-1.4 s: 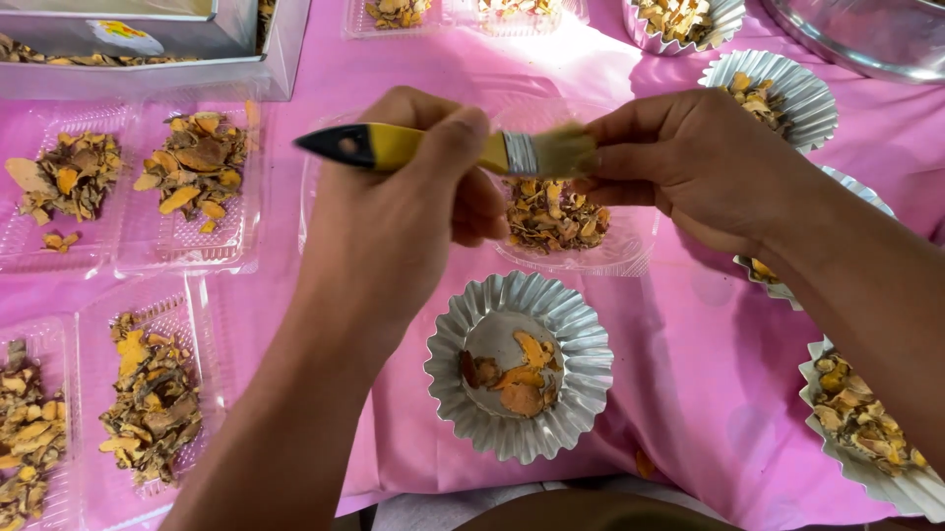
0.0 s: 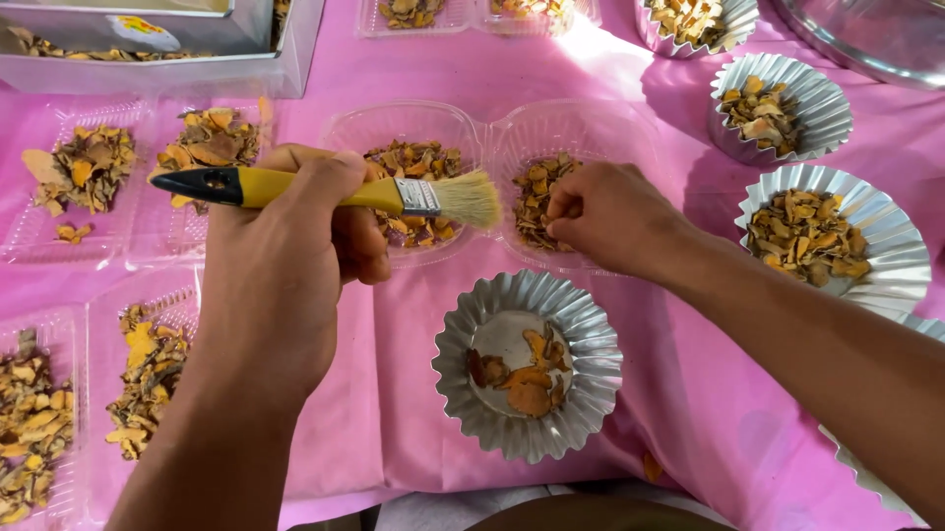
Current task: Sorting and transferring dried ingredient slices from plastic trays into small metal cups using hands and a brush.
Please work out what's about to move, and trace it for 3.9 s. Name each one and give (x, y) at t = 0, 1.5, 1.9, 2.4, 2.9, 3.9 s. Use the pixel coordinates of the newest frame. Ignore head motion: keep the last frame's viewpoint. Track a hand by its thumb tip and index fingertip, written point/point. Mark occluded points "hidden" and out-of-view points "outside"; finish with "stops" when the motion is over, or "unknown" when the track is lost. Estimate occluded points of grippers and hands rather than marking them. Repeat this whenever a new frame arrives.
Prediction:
yellow paintbrush with black tip: (332, 192) (344, 138) (347, 179) (487, 142) (431, 111) (354, 162)
left hand: (349, 161)/(364, 192) (357, 107)/(366, 139) (357, 147)/(377, 187) (506, 124)/(513, 151) (438, 92)/(459, 117) (361, 136)/(376, 158)
right hand: (554, 227)/(554, 229) (571, 279)/(568, 285) (560, 200)/(569, 217) (592, 150)/(591, 156) (603, 151)/(594, 142) (544, 180)/(527, 175)

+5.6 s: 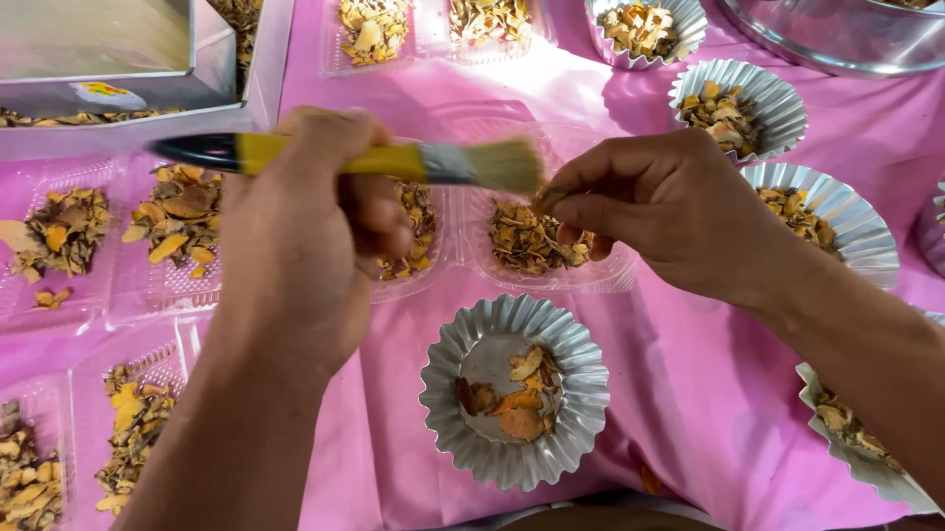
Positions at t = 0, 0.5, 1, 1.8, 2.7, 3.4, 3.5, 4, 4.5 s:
yellow paintbrush with black tip: (351, 158) (299, 239) (274, 263) (296, 251) (381, 192) (305, 201) (304, 210) (306, 265) (412, 189)
small orange dried slice: hidden hidden hidden hidden (556, 151) (539, 331) (535, 332) (516, 340) (516, 340)
left hand: (375, 134)/(391, 167) (319, 213)/(329, 239) (293, 232)/(308, 256) (311, 227)/(325, 247) (398, 161)/(410, 186) (332, 169)/(340, 200) (323, 179)/(332, 210) (322, 231)/(339, 265) (441, 161)/(455, 192)
right hand: (558, 213)/(544, 199) (541, 297)/(530, 272) (514, 235)/(525, 243) (527, 242)/(517, 234) (569, 161)/(564, 154) (553, 332)/(542, 321) (546, 329)/(539, 310) (536, 255)/(543, 272) (576, 180)/(545, 173)

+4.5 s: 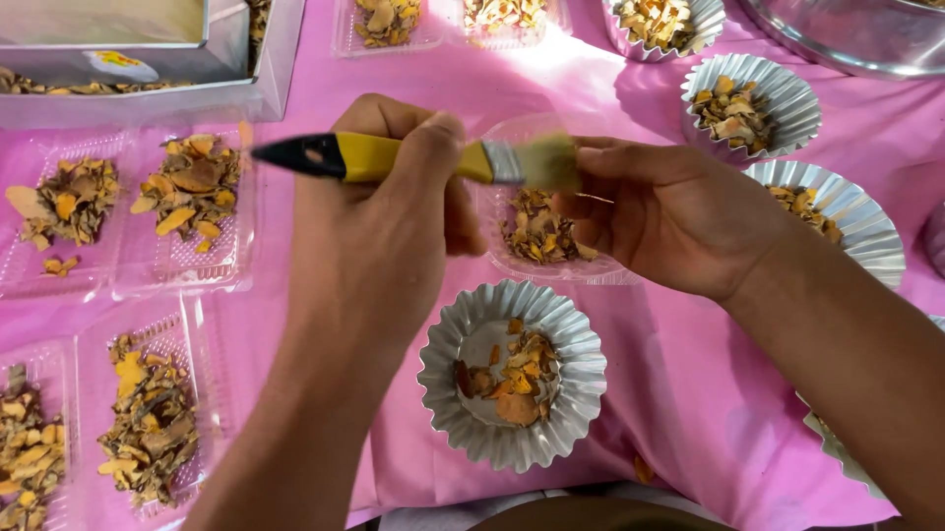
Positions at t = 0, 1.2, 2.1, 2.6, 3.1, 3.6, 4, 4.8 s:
yellow paintbrush with black tip: (416, 159) (421, 174) (354, 152) (458, 161) (341, 167) (284, 166) (285, 194) (441, 150)
pinch of orange dried slices: hidden (580, 160) (570, 163) (568, 212) (565, 260) (524, 334) stops
left hand: (447, 131)/(459, 164) (434, 130)/(439, 179) (408, 116)/(408, 170) (468, 122)/(482, 166) (376, 137)/(374, 189) (323, 141)/(320, 187) (323, 161)/(322, 208) (475, 122)/(488, 150)
right hand: (583, 162)/(551, 155) (594, 178)/(557, 153) (578, 160)/(577, 158) (592, 146)/(577, 146) (571, 246)/(558, 254) (542, 294)/(540, 286) (584, 253)/(597, 251) (593, 169)/(574, 175)

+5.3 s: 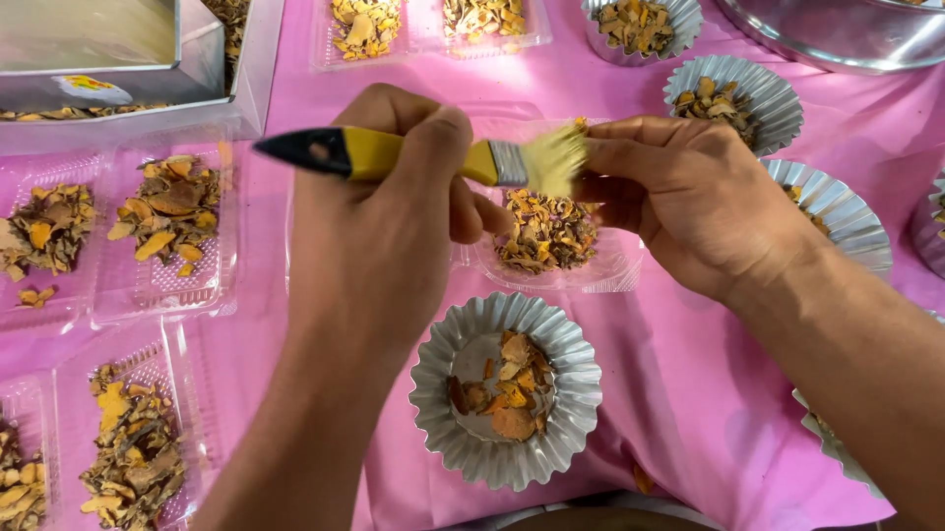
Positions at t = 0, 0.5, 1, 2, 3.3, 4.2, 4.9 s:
yellow paintbrush with black tip: (424, 156) (396, 140) (368, 172) (257, 228) (374, 153) (279, 219) (317, 208)
long tan dried slice: (577, 130) (569, 162) (581, 177) (513, 344) (513, 344) hidden hidden
left hand: (452, 123)/(459, 164) (450, 109)/(464, 144) (381, 133)/(388, 185) (284, 201)/(297, 223) (405, 124)/(423, 152) (317, 187)/(315, 227) (345, 177)/(358, 214)
right hand: (587, 152)/(576, 152) (582, 161)/(581, 159) (594, 189)/(575, 187) (554, 240)/(534, 232) (563, 172)/(567, 170) (517, 332)/(500, 311) (536, 227)/(533, 227)

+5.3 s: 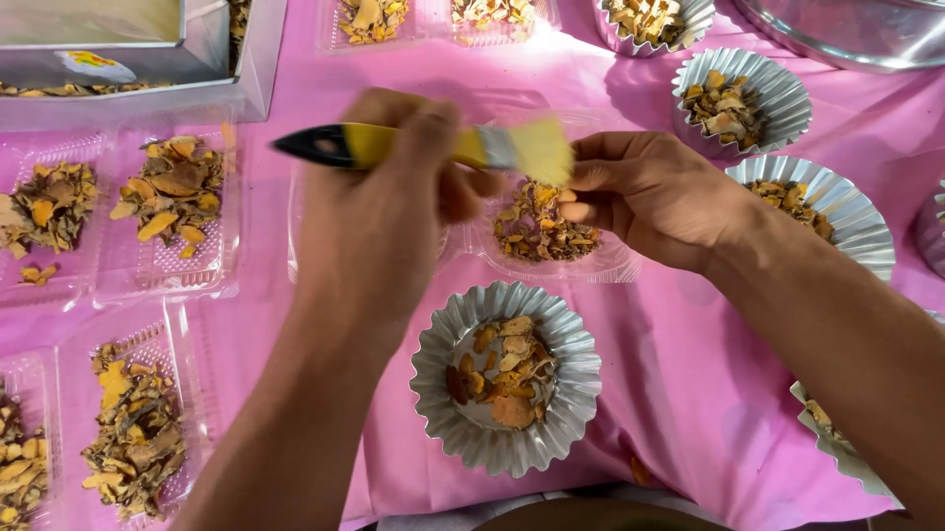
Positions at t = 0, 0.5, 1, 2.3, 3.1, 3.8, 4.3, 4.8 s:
yellow paintbrush with black tip: (425, 146) (358, 144) (283, 194) (374, 212) (362, 196) (335, 180) (397, 161) (401, 157)
pinch of yellow dried slices: (563, 184) (568, 166) hidden hidden hidden hidden hidden hidden
pinch of brown dried slices: hidden hidden hidden hidden (543, 187) (555, 154) (554, 169) (555, 168)
left hand: (451, 122)/(463, 152) (385, 106)/(400, 152) (313, 170)/(308, 203) (394, 182)/(407, 207) (381, 164)/(388, 193) (360, 153)/(362, 181) (424, 135)/(436, 154) (420, 123)/(427, 163)
right hand: (574, 174)/(561, 166) (584, 168)/(574, 154) (542, 299)/(535, 298) (563, 206)/(558, 226) (554, 206)/(544, 202) (564, 152)/(563, 146) (557, 175)/(555, 167) (557, 180)/(545, 173)

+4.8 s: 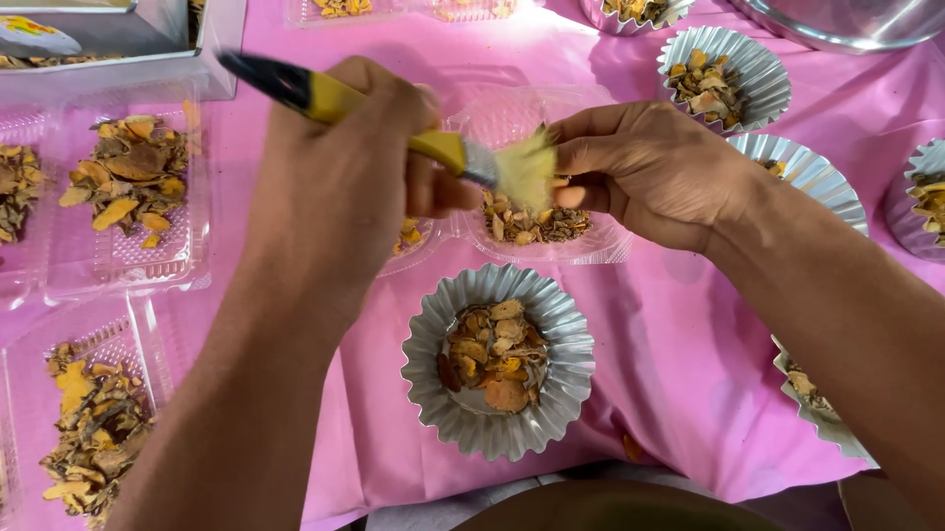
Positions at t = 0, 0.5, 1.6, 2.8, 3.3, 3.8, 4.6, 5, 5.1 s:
yellow paintbrush with black tip: (391, 127) (365, 124) (219, 162) (277, 165) (339, 145) (365, 128) (283, 142) (269, 161) (273, 170)
bunch of dried slices: hidden hidden hidden hidden (525, 171) (524, 176) (533, 155) (466, 325) (463, 339)
left hand: (411, 89)/(420, 133) (394, 97)/(390, 140) (250, 118)/(244, 172) (314, 124)/(311, 175) (367, 106)/(367, 151) (388, 94)/(393, 125) (303, 118)/(315, 156) (289, 128)/(299, 159) (295, 132)/(302, 166)
right hand: (550, 156)/(537, 150) (548, 155)/(537, 142) (545, 368)/(519, 332) (518, 214)/(508, 204) (525, 158)/(527, 155) (530, 150)/(529, 140) (538, 149)/(522, 148) (470, 327)/(453, 308) (476, 319)/(462, 305)

